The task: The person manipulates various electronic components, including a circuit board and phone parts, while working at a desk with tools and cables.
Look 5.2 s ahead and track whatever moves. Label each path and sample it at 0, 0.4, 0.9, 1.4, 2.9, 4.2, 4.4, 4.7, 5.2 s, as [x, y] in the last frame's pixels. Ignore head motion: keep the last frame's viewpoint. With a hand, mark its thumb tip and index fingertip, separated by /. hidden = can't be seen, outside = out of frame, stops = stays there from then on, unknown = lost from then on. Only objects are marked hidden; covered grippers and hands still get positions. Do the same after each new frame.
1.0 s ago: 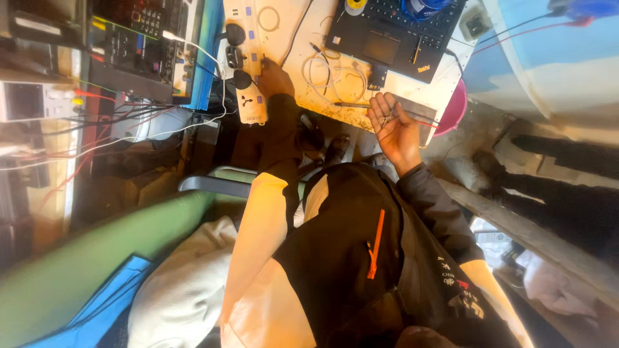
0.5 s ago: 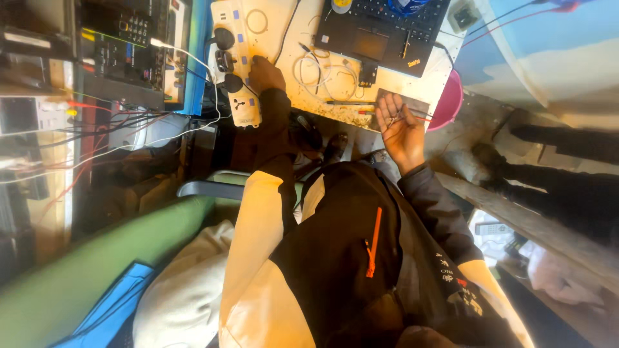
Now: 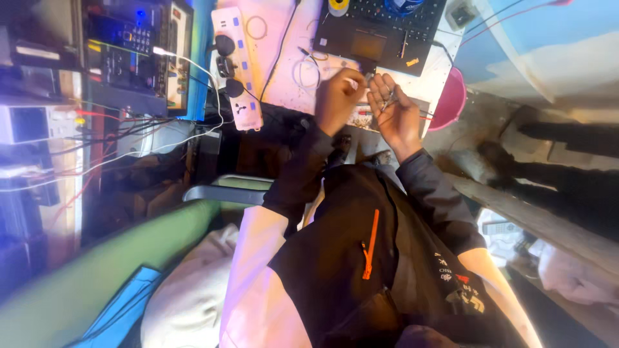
bunch of small metal screwdriver bits: [386, 102] [394, 95] [407, 131] [407, 133] [407, 133] [418, 125] [414, 132] hidden hidden
small black phone part: [368, 69] [368, 69] [368, 69] [358, 72] [390, 88] [390, 88] [390, 88] hidden hidden
left hand: [360, 82]/[356, 78] [387, 88]/[384, 84] [342, 87]/[339, 82] [367, 79]/[347, 61] [302, 50]/[300, 45] outside outside [450, 7]/outside outside
right hand: [400, 87]/[385, 76] [407, 84]/[387, 72] [423, 120]/[407, 112] [422, 124]/[407, 116] [421, 124]/[407, 117] [434, 112]/[426, 111] [428, 116]/[423, 120] [455, 102]/[439, 116] [476, 110]/[455, 124]

